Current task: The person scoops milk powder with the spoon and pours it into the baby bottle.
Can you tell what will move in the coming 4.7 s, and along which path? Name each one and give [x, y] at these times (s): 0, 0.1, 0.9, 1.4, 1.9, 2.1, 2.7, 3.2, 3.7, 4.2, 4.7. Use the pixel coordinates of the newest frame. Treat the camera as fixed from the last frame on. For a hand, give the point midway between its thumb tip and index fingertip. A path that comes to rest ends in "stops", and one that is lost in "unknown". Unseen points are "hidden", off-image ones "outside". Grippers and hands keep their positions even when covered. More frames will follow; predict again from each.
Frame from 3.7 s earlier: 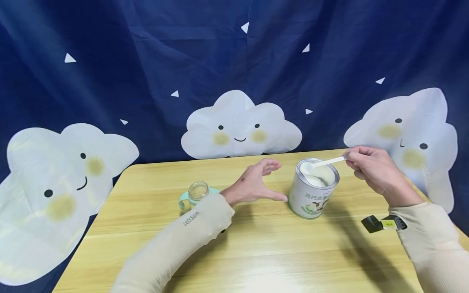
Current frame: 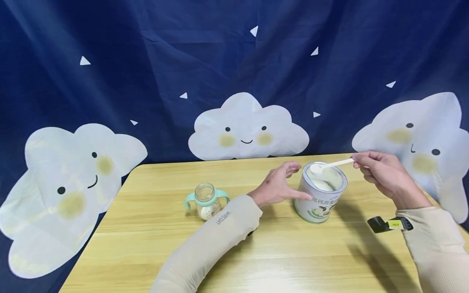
white plastic measuring spoon: [331, 165] [329, 164] [317, 161] [309, 161] [299, 161] [295, 162] [282, 161] [271, 163] [259, 164] [243, 168] [231, 170]
left hand: [306, 181] [304, 181] [291, 179] [283, 178] [270, 175] [264, 175] [249, 175] [234, 176] [219, 179] [211, 184] [208, 191]
right hand: [353, 158] [352, 157] [337, 153] [330, 152] [319, 152] [314, 152] [301, 152] [289, 153] [276, 155] [260, 158] [246, 161]

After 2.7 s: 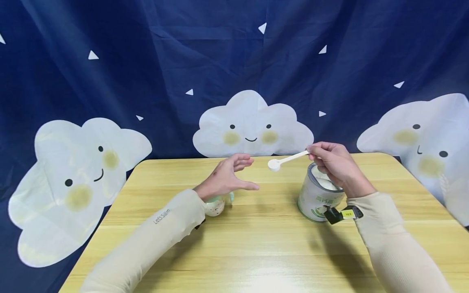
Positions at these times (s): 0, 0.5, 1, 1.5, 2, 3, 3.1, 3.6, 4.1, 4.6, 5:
white plastic measuring spoon: [287, 160] [277, 161] [264, 162] [248, 165] [236, 167] [218, 181] [218, 181] [220, 179] [237, 170] [255, 164] [266, 162]
left hand: [254, 172] [239, 173] [224, 176] [216, 181] [212, 187] [212, 191] [211, 191] [213, 188] [219, 180] [231, 176] [239, 172]
right hand: [307, 150] [295, 152] [282, 153] [265, 156] [252, 159] [232, 175] [232, 177] [236, 174] [254, 162] [273, 157] [284, 155]

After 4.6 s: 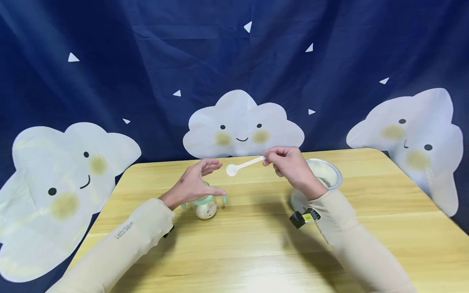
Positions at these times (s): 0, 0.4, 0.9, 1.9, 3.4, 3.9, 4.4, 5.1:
white plastic measuring spoon: [245, 164] [256, 162] [270, 160] [297, 156] [330, 166] [329, 170] [327, 174] [324, 175]
left hand: [221, 178] [230, 174] [242, 173] [263, 175] [297, 182] [304, 180] [308, 180] [308, 181]
right hand: [263, 157] [274, 155] [288, 152] [316, 148] [349, 155] [343, 161] [333, 166] [332, 165]

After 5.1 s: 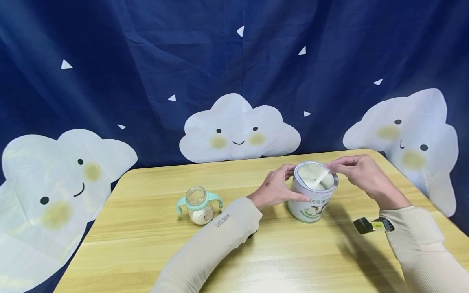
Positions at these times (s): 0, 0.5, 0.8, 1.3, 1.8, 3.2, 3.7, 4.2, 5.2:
white plastic measuring spoon: [320, 177] [324, 175] [325, 175] [326, 171] [327, 166] [305, 160] [296, 159] [285, 158] [261, 160]
left hand: [304, 184] [304, 184] [304, 184] [303, 183] [297, 181] [265, 177] [255, 176] [241, 174] [216, 176]
right hand: [327, 167] [339, 164] [339, 164] [342, 160] [345, 156] [322, 148] [314, 149] [303, 149] [278, 152]

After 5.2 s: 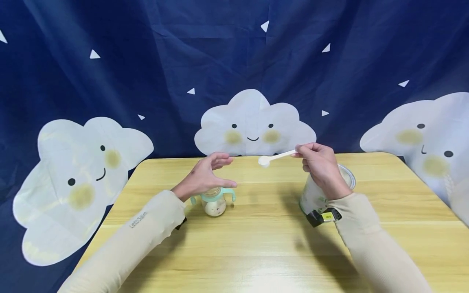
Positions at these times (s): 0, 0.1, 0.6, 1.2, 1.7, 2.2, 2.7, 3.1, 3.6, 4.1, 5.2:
white plastic measuring spoon: [278, 156] [275, 157] [262, 161] [244, 167] [228, 171] [221, 181] [220, 182] [222, 180] [227, 171] [243, 164] [291, 156]
left hand: [232, 170] [230, 171] [221, 178] [217, 187] [217, 190] [216, 190] [216, 190] [216, 189] [220, 179] [230, 172] [258, 169]
right hand: [295, 150] [293, 151] [280, 155] [260, 159] [244, 164] [233, 169] [233, 176] [235, 174] [244, 163] [262, 157] [311, 147]

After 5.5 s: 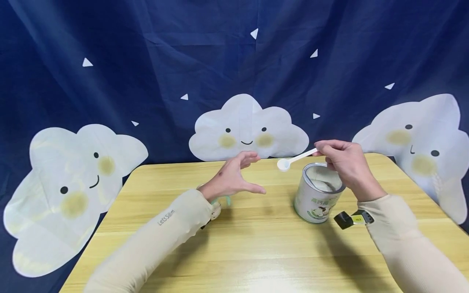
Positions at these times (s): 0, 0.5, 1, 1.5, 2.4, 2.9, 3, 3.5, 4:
white plastic measuring spoon: [297, 158] [317, 158] [330, 165] [331, 171] [333, 178] [334, 182] [332, 180] [334, 174] [335, 169]
left hand: [261, 172] [275, 176] [287, 181] [300, 183] [315, 185] stops
right hand: [315, 147] [336, 144] [349, 150] [346, 159] [342, 171] [338, 173] [338, 170] [352, 162] [353, 158]

